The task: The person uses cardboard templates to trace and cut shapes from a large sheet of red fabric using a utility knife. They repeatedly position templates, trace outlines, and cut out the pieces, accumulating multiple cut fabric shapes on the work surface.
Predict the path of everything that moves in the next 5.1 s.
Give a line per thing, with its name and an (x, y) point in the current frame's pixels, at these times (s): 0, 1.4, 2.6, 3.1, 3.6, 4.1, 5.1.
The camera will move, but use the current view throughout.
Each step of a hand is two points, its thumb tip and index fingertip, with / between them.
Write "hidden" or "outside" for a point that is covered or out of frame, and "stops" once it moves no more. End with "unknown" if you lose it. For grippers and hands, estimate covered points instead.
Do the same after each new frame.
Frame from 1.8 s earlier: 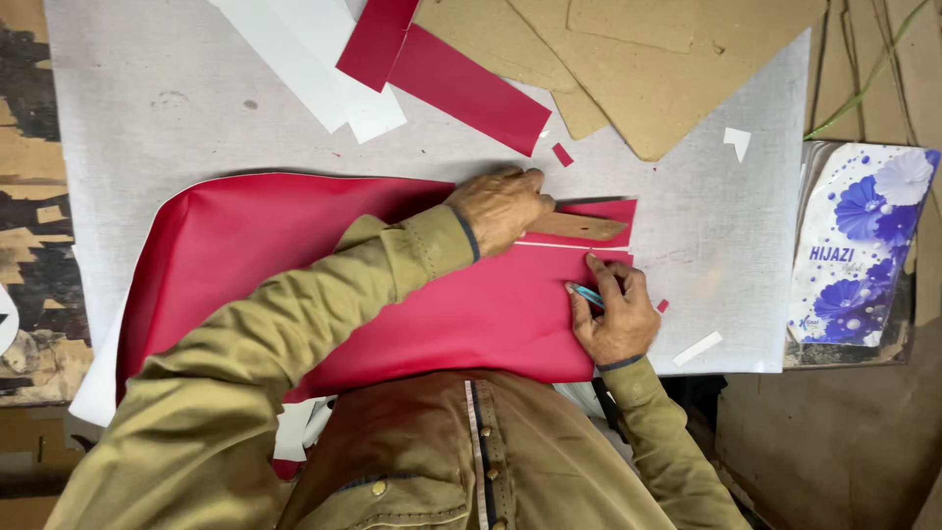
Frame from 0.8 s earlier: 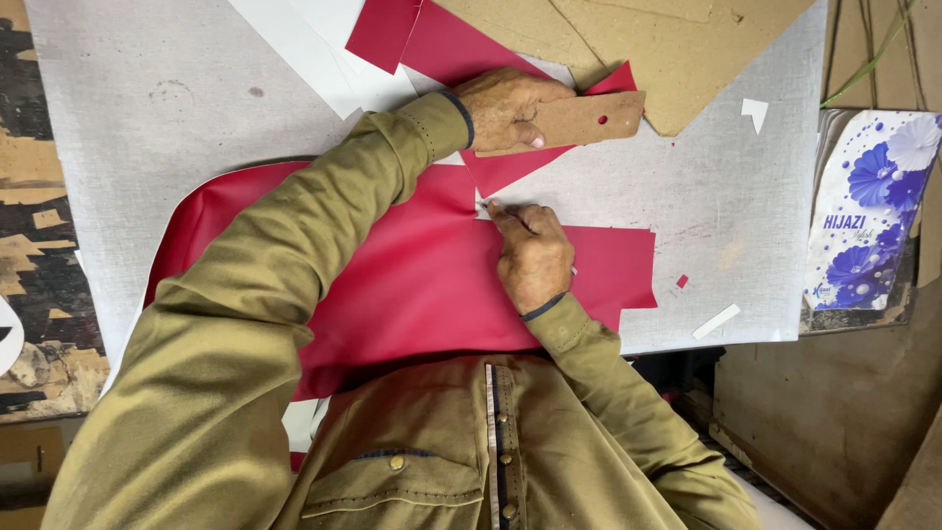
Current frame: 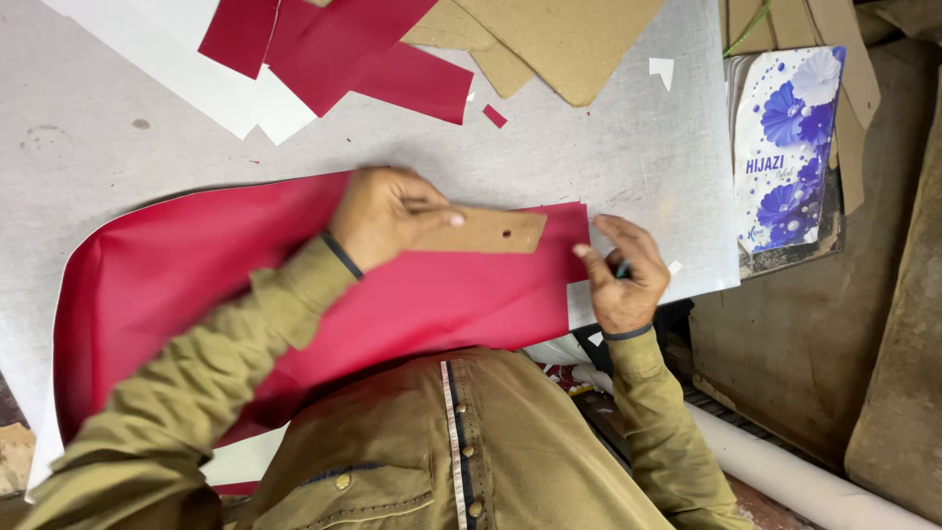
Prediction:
cardboard strip template with hole: (471, 230) (499, 235) (494, 235) (492, 241) (481, 239) (482, 238) (384, 212)
blue utility knife: (621, 269) (456, 309) (447, 273) (627, 244) (589, 226) (602, 284) (528, 4)
red fabric strip: hidden hidden hidden (585, 228) (585, 228) (585, 228) (457, 59)
left hand: (459, 219)/(445, 213) (473, 230)/(480, 235) (444, 237)/(514, 227) (466, 233)/(511, 228) (543, 249)/(567, 215) (520, 253)/(548, 204) (386, 210)/(387, 194)
right hand: (575, 249)/(594, 222) (465, 326)/(456, 311) (460, 278)/(431, 268) (636, 257)/(618, 243) (583, 231)/(589, 203) (602, 294)/(590, 272) (487, 16)/(485, 15)

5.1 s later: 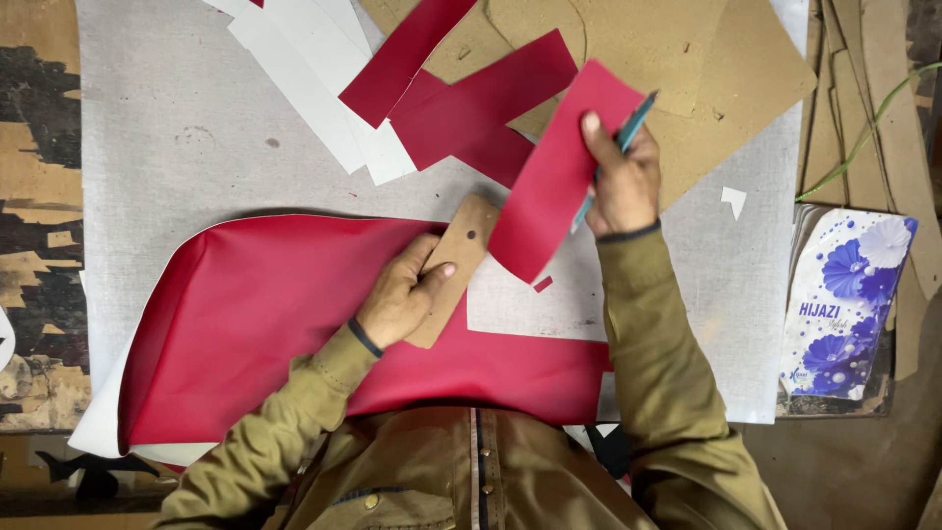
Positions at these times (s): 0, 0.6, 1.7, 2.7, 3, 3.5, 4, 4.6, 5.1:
large red fabric sheet: (309, 317) (309, 317) (309, 317) (309, 317) (309, 317) (309, 317) (309, 317) (343, 329) (369, 294)
cardboard strip template with hole: (452, 269) (417, 276) (417, 276) (417, 276) (417, 276) (417, 276) (416, 275) (592, 214) (592, 214)
blue utility knife: (630, 130) (624, 139) (611, 223) (555, 250) (554, 270) (496, 219) (460, 273) (599, 359) (633, 180)
red fabric strip: (562, 169) (534, 148) (525, 225) (480, 242) (472, 272) (424, 224) (277, 134) (277, 134) hidden
red fabric strip: (405, 56) (434, 18) hidden hidden hidden hidden hidden hidden hidden
white fabric strip: (361, 110) (361, 110) (369, 111) (424, 208) (429, 250) hidden hidden hidden hidden
white fabric strip: (302, 96) (302, 96) (302, 96) (302, 96) (303, 77) hidden hidden hidden hidden
left hand: (455, 269)/(458, 253) (430, 39)/(405, 14) (387, 129)/(377, 85) (396, 197)/(397, 161) (355, 163)/(350, 157) (432, 247)/(421, 201) (262, 223)/(152, 143) (175, 303)/(149, 300) (189, 165)/(144, 132)
right hand: (591, 130)/(589, 128) (570, 160)/(576, 147) (564, 221)/(552, 196) (529, 249)/(499, 228) (516, 267)/(495, 263) (445, 217)/(449, 180) (457, 276)/(427, 241) (579, 361)/(597, 347) (605, 188)/(625, 180)

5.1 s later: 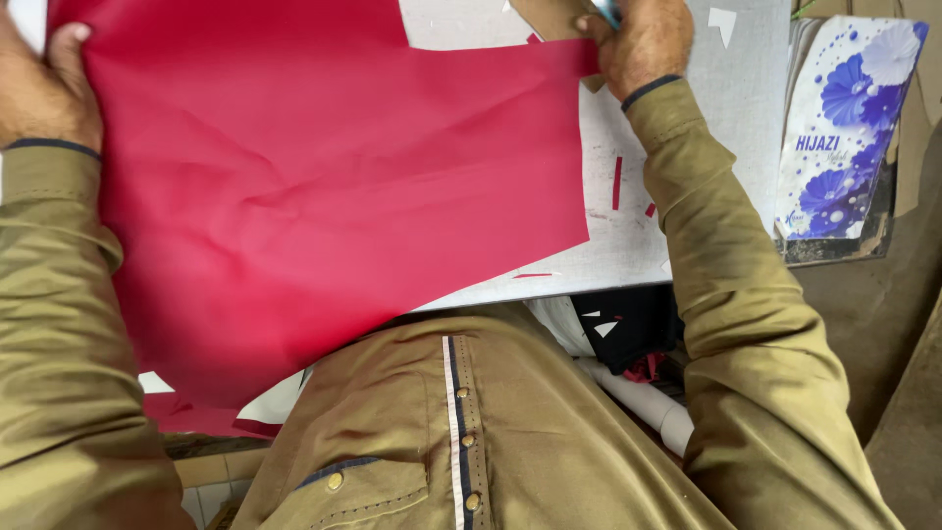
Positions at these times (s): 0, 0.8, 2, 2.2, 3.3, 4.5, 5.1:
large red fabric sheet: (324, 177) (248, 149) (229, 143) stops
cardboard strip template with hole: (552, 18) outside (552, 137) (556, 120) (564, 109) (547, 108) (546, 135)
blue utility knife: (606, 12) (616, 51) (559, 252) (556, 243) (580, 92) (526, 147) (526, 206)
left hand: (83, 43)/outside (421, 121)/(394, 53) (510, 153)/(536, 81) (507, 161)/(529, 67) (544, 186)/(550, 75) (543, 78)/(555, 69) (562, 88)/(558, 82)
right hand: (575, 28)/(597, 14) (591, 83)/(616, 57) (543, 243)/(546, 201) (550, 233)/(547, 197) (573, 111)/(590, 73) (525, 160)/(530, 124) (526, 216)/(526, 183)

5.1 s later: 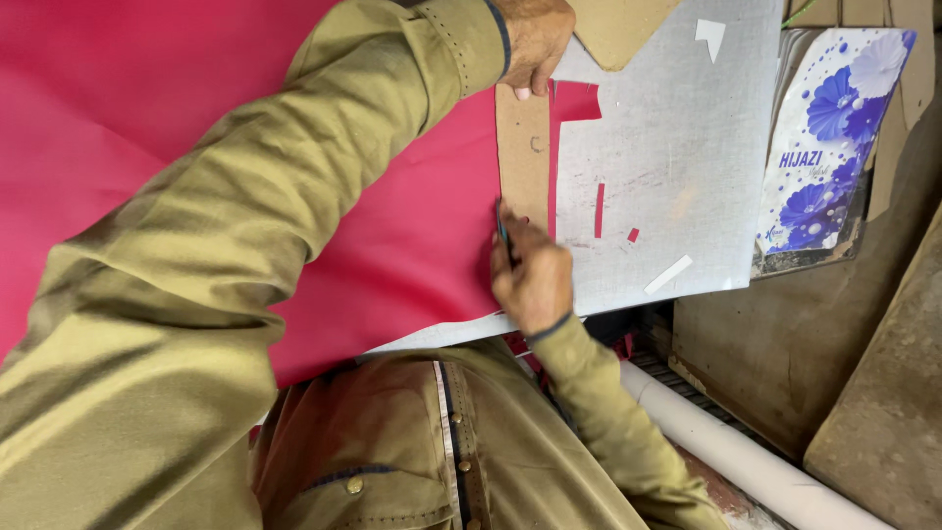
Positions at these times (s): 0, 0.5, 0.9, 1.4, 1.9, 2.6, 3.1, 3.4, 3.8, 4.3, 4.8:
cardboard strip template with hole: (524, 162) (525, 165) (522, 164) (514, 168) (462, 189) (461, 167) (461, 166) (465, 166) (469, 165) (478, 167) (481, 106)
blue utility knife: (505, 236) (541, 291) (581, 265) (576, 236) (713, 224) (493, 276) (489, 275) (488, 278) (487, 280) (469, 242) (431, 106)
red fabric strip: hidden hidden (547, 187) (542, 186) (623, 177) stops
left hand: (537, 93)/(533, 86) (519, 244)/(531, 110) (513, 252)/(531, 117) (480, 198)/(547, 105) (431, 201)/(471, 135) (425, 146)/(447, 105) (417, 131)/(442, 105) (424, 131)/(445, 104) (425, 132)/(447, 107) (453, 102)/(465, 102) (469, 96)/(470, 81)
right hand: (506, 247)/(504, 212) (554, 300)/(526, 290) (597, 278)/(565, 267) (535, 247)/(555, 224) (659, 215)/(677, 202) (499, 262)/(482, 238) (488, 255)/(479, 239) (491, 257)/(481, 241) (499, 259)/(483, 240) (463, 261)/(463, 224) (426, 111)/(428, 80)

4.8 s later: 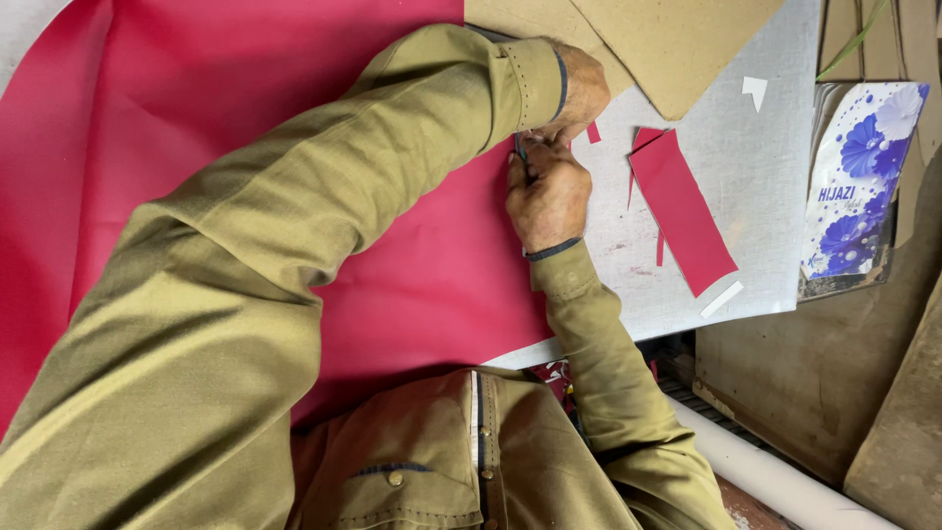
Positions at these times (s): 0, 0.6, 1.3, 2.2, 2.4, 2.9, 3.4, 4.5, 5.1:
large red fabric sheet: (258, 191) (258, 191) (258, 191) (258, 191) (258, 191) (258, 191) (275, 230) (338, 285) (387, 271)
cardboard strip template with hole: (542, 150) (542, 213) (541, 202) (530, 200) (499, 214) (470, 211) (479, 200) (573, 160) (548, 189)
blue utility knife: (523, 155) (534, 378) (551, 323) (569, 290) (588, 271) (577, 288) (565, 285) (636, 178) (619, 204)
red fabric strip: hidden (562, 304) (562, 304) (562, 304) (557, 221) (698, 177) stops
left hand: (543, 144)/(543, 131) (531, 161)/(526, 155) (524, 310)/(551, 160) (533, 228)/(556, 119) (510, 191)/(521, 142) (439, 193)/(403, 130) (60, 358)/(2, 348) unknown
right hand: (518, 159)/(522, 133) (531, 382)/(530, 359) (561, 336)/(536, 327) (544, 300)/(588, 247) (557, 277)/(573, 254) (531, 304)/(550, 243) (526, 291)/(544, 254) (590, 199)/(624, 158) (603, 211)/(626, 190)

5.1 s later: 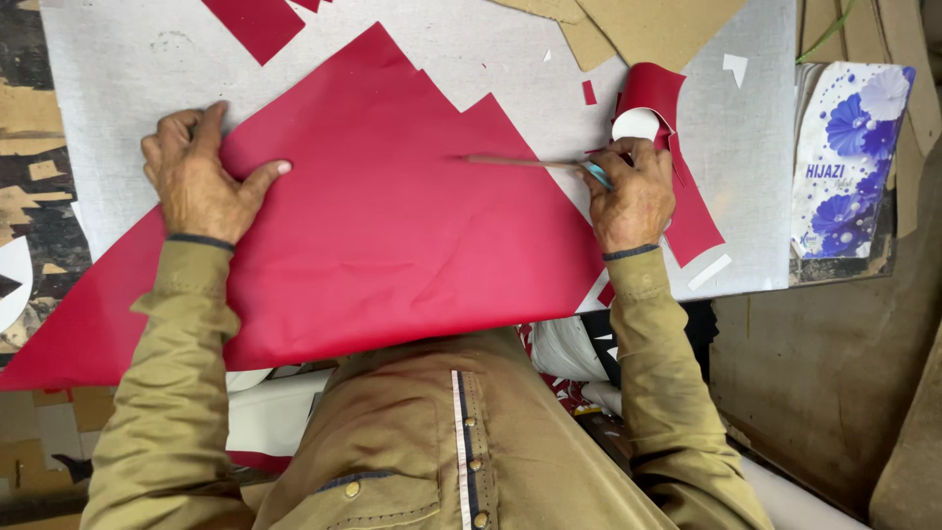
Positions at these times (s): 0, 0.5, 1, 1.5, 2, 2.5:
large red fabric sheet: (375, 236) (373, 227) (407, 230) (415, 244) stops
cardboard strip template with hole: (530, 160) (548, 239) (541, 117) (455, 174) (445, 175) (535, 48)
blue utility knife: (596, 174) (615, 268) (632, 129) (543, 172) (516, 196) (507, 147)
left hand: (283, 178)/(219, 118) (296, 147)/(266, 119) (204, 259)/(199, 265) (354, 240)/(324, 194) (395, 205)/(386, 155) (236, 382)/(162, 378)
right hand: (582, 181)/(603, 159) (581, 268)/(593, 259) (602, 135)/(610, 129) (501, 180)/(510, 160) (491, 209)/(505, 159) (478, 185)/(497, 128)

